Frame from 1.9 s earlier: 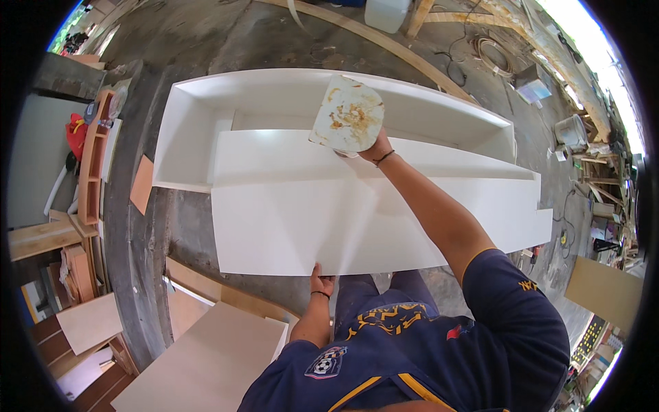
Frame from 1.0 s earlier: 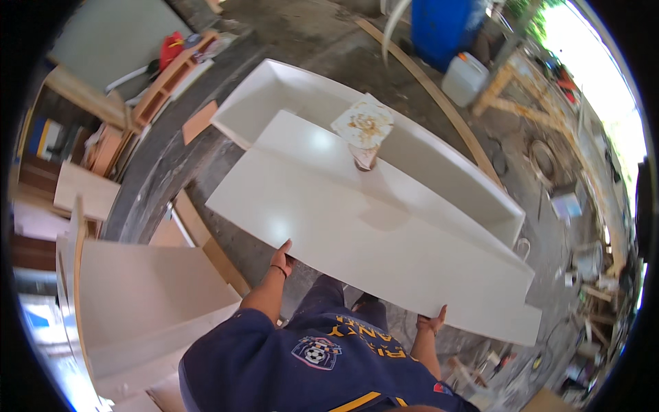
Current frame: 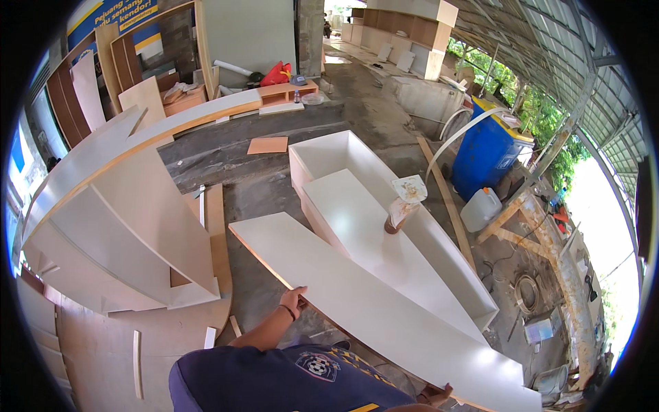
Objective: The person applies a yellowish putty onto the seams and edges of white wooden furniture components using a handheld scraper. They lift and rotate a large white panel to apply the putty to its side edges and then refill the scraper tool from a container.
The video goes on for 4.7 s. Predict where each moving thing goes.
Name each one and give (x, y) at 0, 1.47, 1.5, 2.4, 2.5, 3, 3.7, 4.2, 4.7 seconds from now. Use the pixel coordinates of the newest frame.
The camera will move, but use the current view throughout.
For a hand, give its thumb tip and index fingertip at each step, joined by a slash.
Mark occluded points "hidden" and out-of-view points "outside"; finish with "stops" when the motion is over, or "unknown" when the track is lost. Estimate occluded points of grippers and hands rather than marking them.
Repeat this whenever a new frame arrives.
long white panel with notched corner: (376, 314) (207, 242) (203, 237) (95, 165) (99, 153) (117, 135) (129, 141) (123, 149) (126, 153)
left hand: (304, 287)/(304, 288) outside outside/(114, 411) unknown
right hand: (450, 384)/(448, 375) (400, 322)/(390, 282) (393, 319)/(383, 278) (81, 175)/(102, 156) (82, 157)/(103, 142) (98, 119)/(110, 116) (95, 132)/(106, 129) (92, 135)/(106, 134) (93, 141)/(110, 147)

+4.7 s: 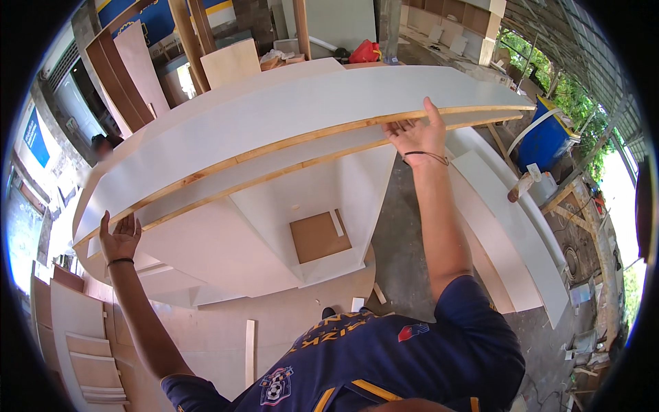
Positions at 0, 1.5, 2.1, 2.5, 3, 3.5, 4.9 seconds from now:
long white panel with notched corner: (273, 116) (287, 113) (283, 112) (326, 76) stops
left hand: (107, 209)/(123, 214) (98, 211)/(117, 213) (96, 214)/(120, 213) (73, 246)/(75, 233) (399, 276)/(386, 213) (493, 350)/(509, 333) (510, 215)/(504, 200)
right hand: (427, 98)/(401, 106) (424, 102)/(410, 124) (423, 101)/(413, 124) (491, 90)/(453, 102) (541, 242)/(503, 187) (531, 342)/(520, 305) (566, 242)/(559, 239)

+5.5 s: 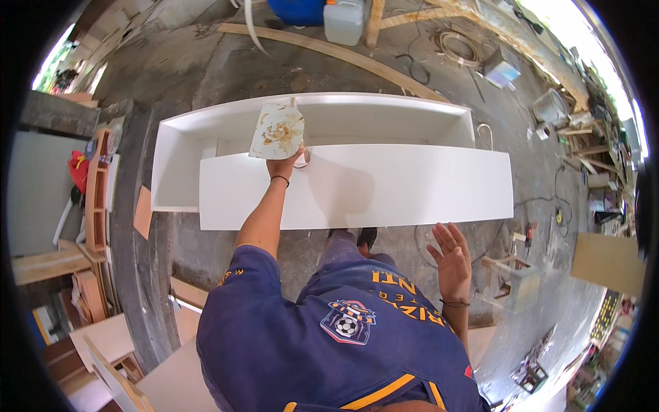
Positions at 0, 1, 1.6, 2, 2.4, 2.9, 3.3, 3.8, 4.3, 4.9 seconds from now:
white putty-stained scraper: (279, 131) (494, 339) (508, 381) (500, 389) (501, 390) (497, 388) (490, 382) stops
paper-wrapped putty bottle: (298, 158) (439, 302) (472, 302) (471, 310) (467, 313) (470, 317) (475, 316) (476, 315) (480, 317) (477, 310)
left hand: (304, 149)/(289, 136) (416, 303)/(438, 265) (459, 305)/(473, 259) (466, 316)/(486, 275) (462, 321)/(479, 278) (461, 329)/(480, 287) (465, 333)/(484, 290) (468, 332)/(489, 289) (470, 337)/(493, 290) (469, 330)/(493, 284)
right hand: (457, 248)/(450, 223) (473, 313)/(480, 304) (483, 362)/(496, 353) (472, 353)/(478, 339) (471, 353)/(476, 337) (463, 350)/(469, 331) stops

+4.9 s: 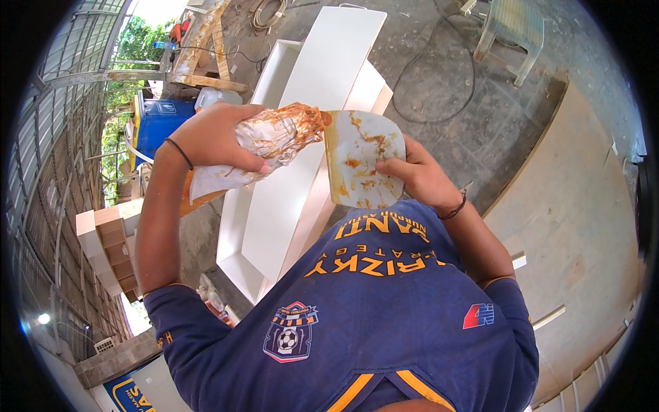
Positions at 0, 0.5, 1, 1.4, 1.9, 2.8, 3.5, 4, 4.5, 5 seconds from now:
white putty-stained scraper: (364, 159) (385, 72) (339, 38) (289, 35) (266, 42) (415, 19) (424, 38) (405, 47) (399, 46) (400, 37)
paper-wrapped putty bottle: (252, 152) (262, 142) (279, 106) (283, 99) (286, 92) (278, 112) (320, 95) stops
left hand: (259, 170)/(262, 116) (275, 157)/(278, 101) (293, 121)/(286, 76) (288, 114)/(284, 74) (286, 106)/(283, 68) (296, 115)/(274, 110) (335, 153)/(318, 153) (330, 63)/(314, 70) (332, 64)/(315, 71) unknown
right hand: (380, 164)/(365, 142) (401, 106)/(399, 74) (357, 74)/(353, 49) (306, 60)/(302, 41) (277, 60)/(272, 42) (429, 26)/(430, 9) (433, 39)/(436, 36) (408, 48)/(410, 48) (400, 47)/(403, 47) (402, 36)/(405, 36)

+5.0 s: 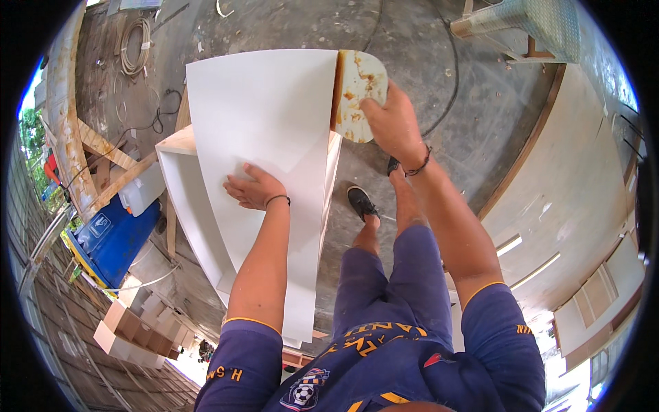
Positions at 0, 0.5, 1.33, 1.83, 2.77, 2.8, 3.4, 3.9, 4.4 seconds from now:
white putty-stained scraper: (358, 95) (363, 77) (345, 154) (350, 180) (338, 218) (347, 215) (399, 198) (368, 210) (329, 193)
right hand: (365, 99)/(366, 85) (372, 78)/(367, 65) (355, 164)/(356, 143) (362, 191)/(362, 172) (350, 229)/(356, 207) (354, 229)/(361, 206) (408, 222)/(406, 207) (384, 214)/(382, 201) (332, 196)/(344, 179)

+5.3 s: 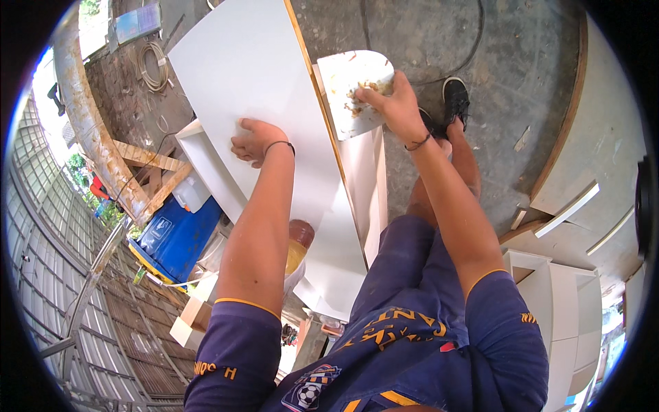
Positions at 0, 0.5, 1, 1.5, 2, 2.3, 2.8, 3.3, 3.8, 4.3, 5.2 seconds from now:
white putty-stained scraper: (354, 93) (336, 64) (327, 37) (323, 15) outside (437, 41) (477, 138) (398, 187) (362, 194) (374, 207) (375, 239)
left hand: (239, 124)/(235, 141) (241, 125)/(235, 142) (243, 124)/(238, 143) (242, 127)/(238, 146) (246, 125)/(239, 144) (243, 124)/(238, 143) (243, 104)/(233, 122) (284, 121)/(262, 116) (291, 123)/(266, 118) (290, 123)/(266, 117) (279, 120)/(256, 117)
right hand: (358, 93)/(379, 81) (340, 62)/(361, 53) (332, 32)/(352, 28) (327, 8)/(350, 4) outside (463, 51)/(440, 50) (480, 158)/(469, 146) (407, 203)/(405, 178) (371, 210)/(367, 177) (382, 222)/(380, 192) (383, 256)/(381, 228)

